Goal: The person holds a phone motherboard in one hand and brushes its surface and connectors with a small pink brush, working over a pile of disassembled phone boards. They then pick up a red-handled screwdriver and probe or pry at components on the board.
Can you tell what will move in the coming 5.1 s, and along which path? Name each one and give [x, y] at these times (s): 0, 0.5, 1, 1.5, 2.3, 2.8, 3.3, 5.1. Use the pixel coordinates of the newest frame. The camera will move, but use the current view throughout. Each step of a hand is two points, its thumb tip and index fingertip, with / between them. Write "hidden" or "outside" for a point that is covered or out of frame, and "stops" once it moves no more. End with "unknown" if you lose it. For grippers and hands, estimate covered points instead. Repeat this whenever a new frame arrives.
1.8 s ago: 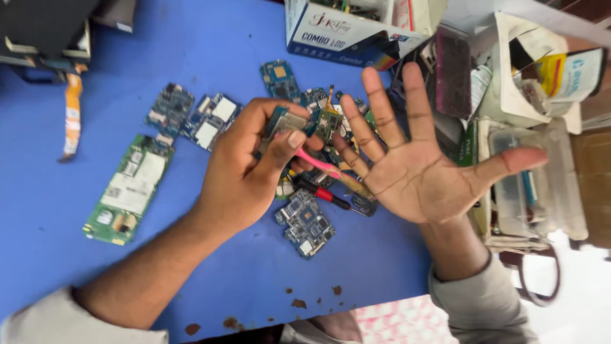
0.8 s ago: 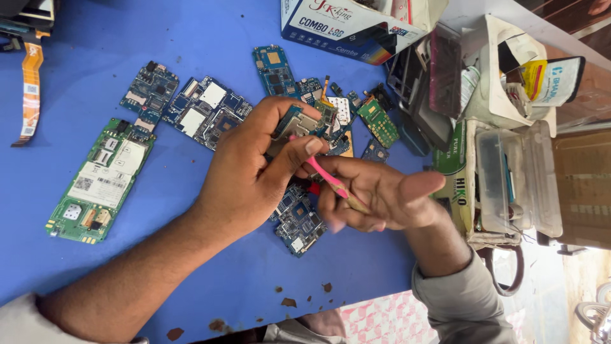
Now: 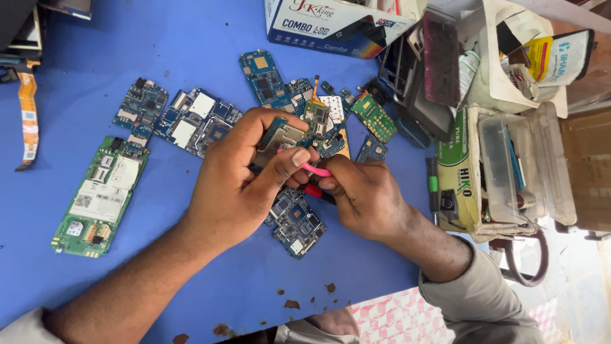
blue phone motherboard with metal shield: [281, 141] [295, 146] [298, 148] [284, 158] [282, 164] [300, 151] [303, 142] [289, 125]
pink toothbrush: [325, 173] [341, 165] [327, 171] [308, 176] [326, 157] [320, 171] [332, 162] [377, 111]
left hand: [303, 152]/[299, 131] [285, 135]/[312, 140] [291, 142]/[307, 137] [300, 136]/[300, 132] [306, 146]/[309, 144] [285, 134]/[306, 132] [294, 134]/[318, 125] [279, 97]/[303, 85]
right hand: [335, 181]/[327, 176] [340, 170]/[341, 166] [334, 179]/[345, 182] [315, 191]/[327, 172] [328, 181]/[340, 167] [326, 178]/[340, 177] [327, 171]/[345, 175] [402, 110]/[393, 117]

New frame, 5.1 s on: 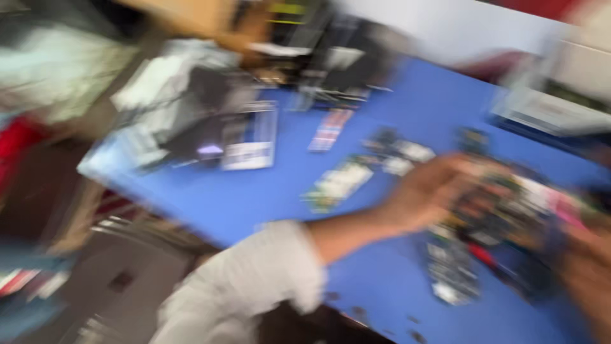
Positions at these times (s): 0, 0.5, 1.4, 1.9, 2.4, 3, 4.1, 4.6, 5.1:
blue phone motherboard with metal shield: [475, 196] [465, 192] [466, 195] [465, 199] [468, 198] [476, 196] [499, 195] [495, 195] [496, 188]
pink toothbrush: [576, 223] [585, 245] [552, 272] [551, 276] [544, 283] [549, 239] [544, 224] [541, 225] [503, 234]
left hand: [476, 173]/[500, 172] [465, 173]/[489, 180] [466, 177]/[487, 184] [467, 179]/[486, 187] [468, 180]/[489, 190] [469, 190]/[505, 182] [487, 202]/[510, 178] [483, 193]/[505, 181] [480, 189]/[501, 177]
right hand: outside/[597, 236] [563, 233]/[590, 250] [593, 243]/[567, 226] [566, 244]/[577, 222] [582, 259]/[572, 221] [538, 233]/[549, 215] [541, 227]/[553, 218] [544, 233]/[552, 224] [515, 240]/[519, 232]

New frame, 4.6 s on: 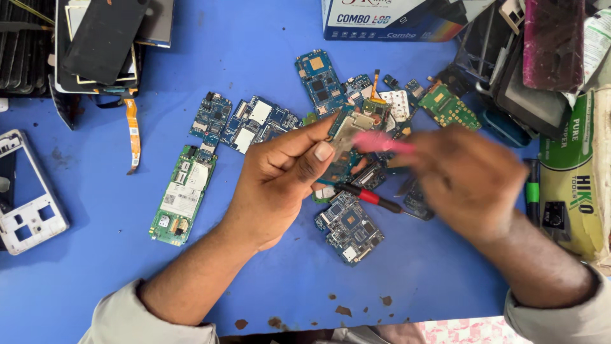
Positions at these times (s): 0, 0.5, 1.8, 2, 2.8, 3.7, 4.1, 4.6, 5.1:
blue phone motherboard with metal shield: [345, 142] [344, 132] [358, 147] [352, 155] [346, 158] [353, 154] [340, 144] [344, 153] [352, 160]
pink toothbrush: [407, 148] [376, 174] [385, 173] [405, 154] [401, 156] [382, 174] [403, 154] [398, 159] [394, 173]
left hand: [328, 149]/[351, 116] [325, 143]/[347, 112] [344, 176]/[355, 123] [342, 179]/[354, 126] [340, 179]/[353, 131] [339, 179]/[351, 133] [334, 172]/[341, 126] [335, 162]/[334, 145] [355, 187]/[339, 152]
right hand: [412, 155]/[415, 143] [390, 174]/[389, 166] [401, 169]/[401, 165] [408, 164]/[407, 164] [400, 160]/[405, 150] [393, 170]/[401, 165] [396, 160]/[404, 153] [387, 167]/[401, 154] [383, 182]/[396, 167]

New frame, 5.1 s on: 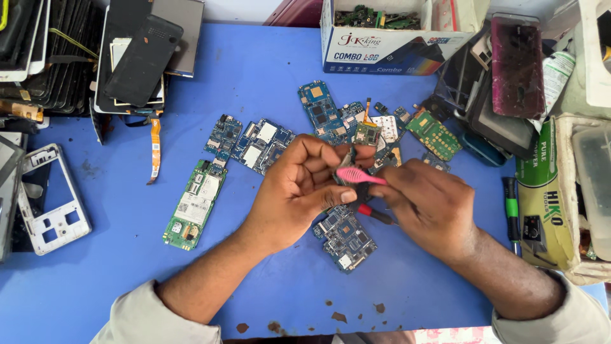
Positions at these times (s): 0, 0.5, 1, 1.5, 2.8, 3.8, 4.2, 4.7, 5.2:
blue phone motherboard with metal shield: [347, 168] [349, 178] [335, 159] [331, 166] [321, 150] [332, 167] [323, 150] [322, 151] [333, 163]
pink toothbrush: [384, 182] [390, 177] [397, 166] [382, 175] [396, 163] [392, 170] [378, 179] [382, 174] [401, 158]
left hand: [350, 191]/[336, 161] [351, 202]/[357, 139] [336, 178]/[337, 130] [336, 179]/[328, 146] [316, 156]/[307, 128] [331, 179]/[323, 149] [315, 162]/[306, 132] [317, 160]/[303, 137] [329, 175]/[315, 153]
right hand: [375, 189]/[385, 176] [378, 182]/[389, 172] [390, 172]/[397, 163] [380, 177]/[386, 165] [392, 170]/[392, 162] [392, 176]/[395, 167] [388, 180]/[387, 174] [385, 179]/[388, 168] [394, 170]/[394, 162]

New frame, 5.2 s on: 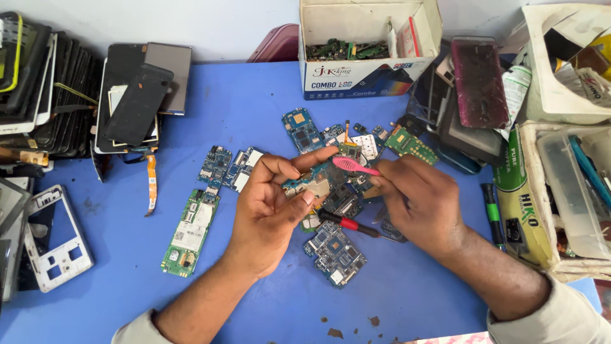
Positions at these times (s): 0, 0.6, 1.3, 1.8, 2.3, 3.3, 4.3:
blue phone motherboard with metal shield: [313, 183] [319, 184] [309, 173] [305, 174] [305, 171] [314, 195] [322, 186]
pink toothbrush: [378, 173] [384, 173] [366, 189] [379, 176] [372, 186] [362, 196] [373, 182]
left hand: [310, 194]/[296, 175] [317, 194]/[321, 154] [302, 184]/[308, 154] [299, 183]/[305, 154] [296, 181]/[301, 154] [316, 202]/[316, 162] [319, 195]/[328, 155]
right hand: [374, 185]/[372, 177] [374, 182]/[378, 173] [366, 192]/[369, 184] [373, 185]/[372, 178] [371, 189]/[374, 179] [363, 200]/[374, 190] [371, 180]/[372, 176]

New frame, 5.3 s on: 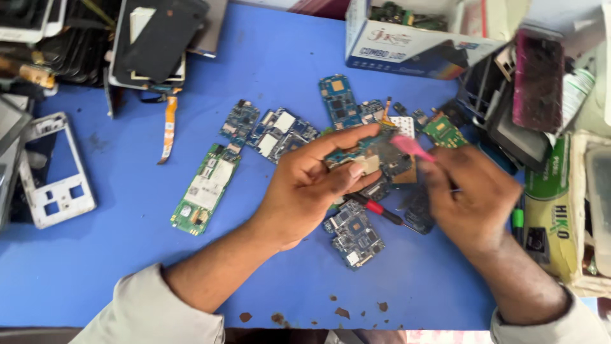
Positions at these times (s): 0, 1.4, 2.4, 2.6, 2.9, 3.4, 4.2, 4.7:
blue phone motherboard with metal shield: [368, 160] [360, 166] [369, 167] [361, 167] [358, 168] [357, 170] [350, 165] [348, 168]
pink toothbrush: [432, 160] [417, 168] [425, 163] [402, 179] [403, 177] [399, 182] [414, 168] [408, 169]
left hand: [357, 167]/[372, 130] [361, 177]/[372, 144] [359, 176]/[368, 147] [357, 175]/[366, 147] [357, 176]/[366, 148] [356, 179]/[366, 152] [352, 172]/[363, 144] [353, 174]/[363, 147]
right hand: [419, 165]/[424, 162] [413, 171]/[419, 165] [408, 169]/[415, 166] [399, 178]/[408, 171] [403, 177]/[408, 171] [398, 182]/[408, 174] [404, 176]/[410, 170] [402, 175]/[410, 169]

